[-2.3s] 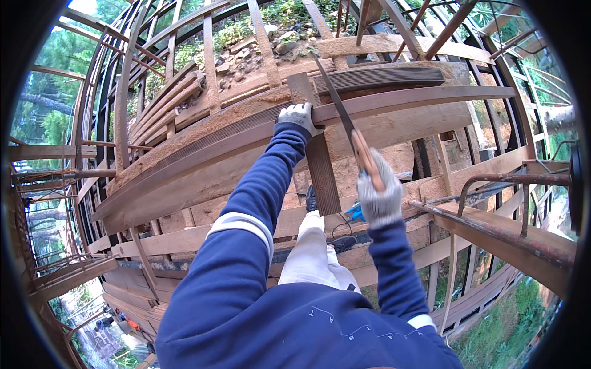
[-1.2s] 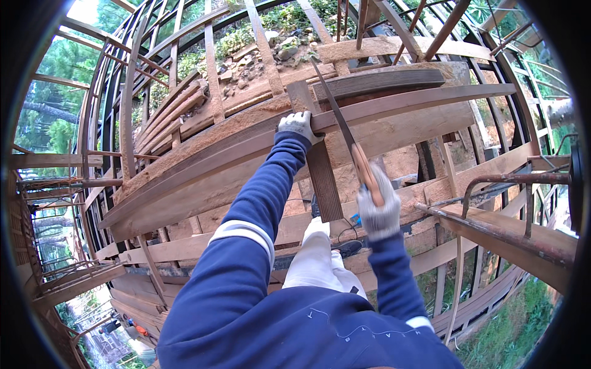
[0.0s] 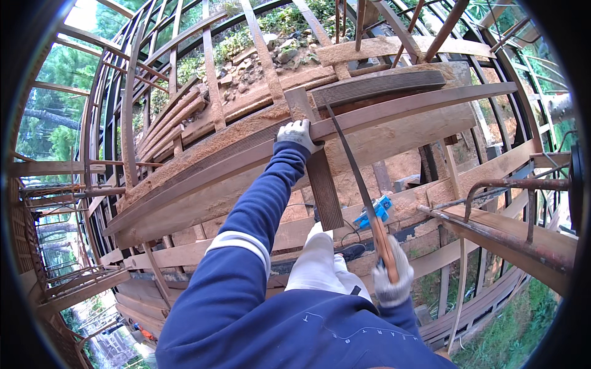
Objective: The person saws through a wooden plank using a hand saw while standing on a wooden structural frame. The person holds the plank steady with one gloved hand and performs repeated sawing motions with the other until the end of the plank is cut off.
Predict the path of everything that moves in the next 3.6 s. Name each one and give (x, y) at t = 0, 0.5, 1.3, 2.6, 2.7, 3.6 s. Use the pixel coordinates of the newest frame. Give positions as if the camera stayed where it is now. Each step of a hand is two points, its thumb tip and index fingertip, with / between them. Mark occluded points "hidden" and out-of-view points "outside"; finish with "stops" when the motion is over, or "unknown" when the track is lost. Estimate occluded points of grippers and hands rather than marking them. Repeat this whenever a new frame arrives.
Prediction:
hand saw with wooden handle: (367, 201) (361, 188) (350, 152) (382, 244) (382, 246) (451, 221)
long grooved wooden plank: (299, 136) (300, 135) (301, 133) (306, 149) (307, 151) (307, 146)
left hand: (322, 143)/(306, 126) (322, 141)/(307, 124) (323, 141)/(308, 123) (328, 160)/(315, 142) (329, 161)/(316, 142) (330, 157)/(316, 136)
right hand: (381, 267)/(390, 240) (373, 248)/(384, 222) (364, 207)/(374, 181) (393, 318)/(408, 291) (392, 321)/(408, 293) (430, 318)/(461, 293)

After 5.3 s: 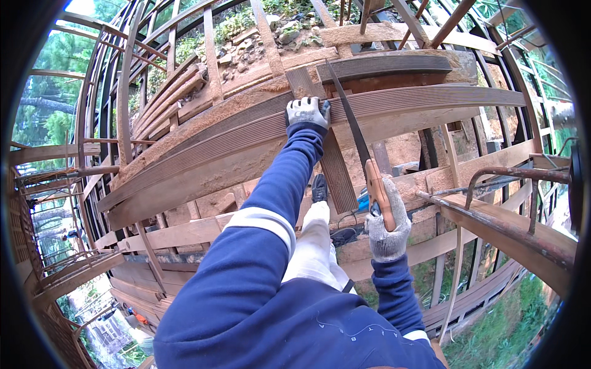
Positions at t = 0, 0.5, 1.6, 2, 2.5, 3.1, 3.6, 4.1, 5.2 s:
hand saw with wooden handle: (363, 152) (369, 167) (369, 171) (373, 191) (371, 186) (367, 177) (368, 184) (370, 185) (348, 106)
short grooved wooden board: (330, 149) (330, 149) (330, 149) (330, 149) (330, 149) (330, 149) (330, 149) (330, 149) (324, 132)
left hand: (327, 103)/(317, 101) (327, 103)/(316, 101) (327, 103)/(316, 101) (326, 103)/(315, 102) (326, 101)/(315, 101) (326, 99)/(314, 98) (326, 98)/(312, 96) (325, 96)/(312, 95) (348, 174)/(357, 154)
right hand: (377, 212)/(391, 183) (379, 227)/(394, 197) (382, 232)/(393, 204) (383, 253)/(394, 225) (379, 242)/(392, 213) (376, 233)/(386, 206) (377, 237)/(386, 212) (377, 240)/(387, 215) (363, 153)/(372, 133)

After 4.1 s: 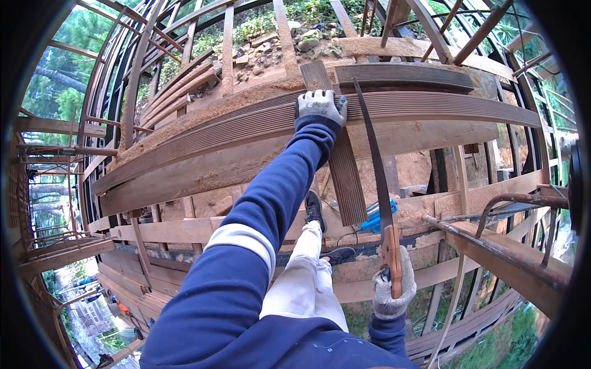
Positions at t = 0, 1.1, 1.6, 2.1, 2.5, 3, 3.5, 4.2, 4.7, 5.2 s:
hand saw with wooden handle: (384, 203) (370, 110) (370, 112) (382, 192) (382, 198) (382, 192) (380, 181) (380, 150) (386, 176) (386, 186)
short grooved wooden board: (341, 152) (337, 139) (339, 148) stops
left hand: (344, 98)/(330, 96) (360, 188)/(372, 167) (346, 127)/(340, 106) (346, 100)/(333, 94) stops
right hand: (385, 266)/(400, 239) (381, 165)/(393, 143) (377, 167)/(393, 144) (381, 262)/(397, 234) (381, 259)/(399, 233) (385, 253)/(398, 225) (383, 240)/(401, 213) (391, 223)/(404, 195) (389, 236)/(404, 208) (390, 244)/(404, 215)

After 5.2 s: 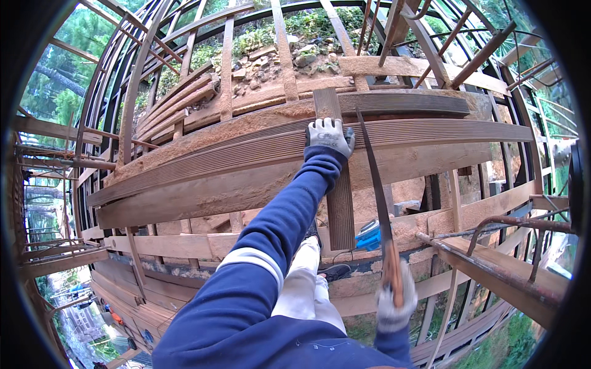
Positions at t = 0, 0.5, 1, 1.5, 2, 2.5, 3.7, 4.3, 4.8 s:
hand saw with wooden handle: (383, 218) (383, 222) (383, 223) (380, 232) (382, 245) (378, 232) (381, 153) (373, 135) (374, 147)
left hand: (348, 132)/(336, 126) (347, 131)/(334, 125) (347, 131)/(334, 126) (343, 128)/(331, 121) (337, 128)/(324, 122) (334, 127)/(322, 120) (341, 131)/(329, 123) (351, 133)/(338, 126) (353, 130)/(340, 124)
right hand: (385, 270)/(399, 245) (383, 282)/(394, 258) (382, 285)/(397, 260) (377, 289)/(395, 262) (379, 292)/(396, 265) (373, 285)/(390, 262) (375, 210)/(391, 186) (378, 193)/(391, 169) (384, 207)/(396, 184)

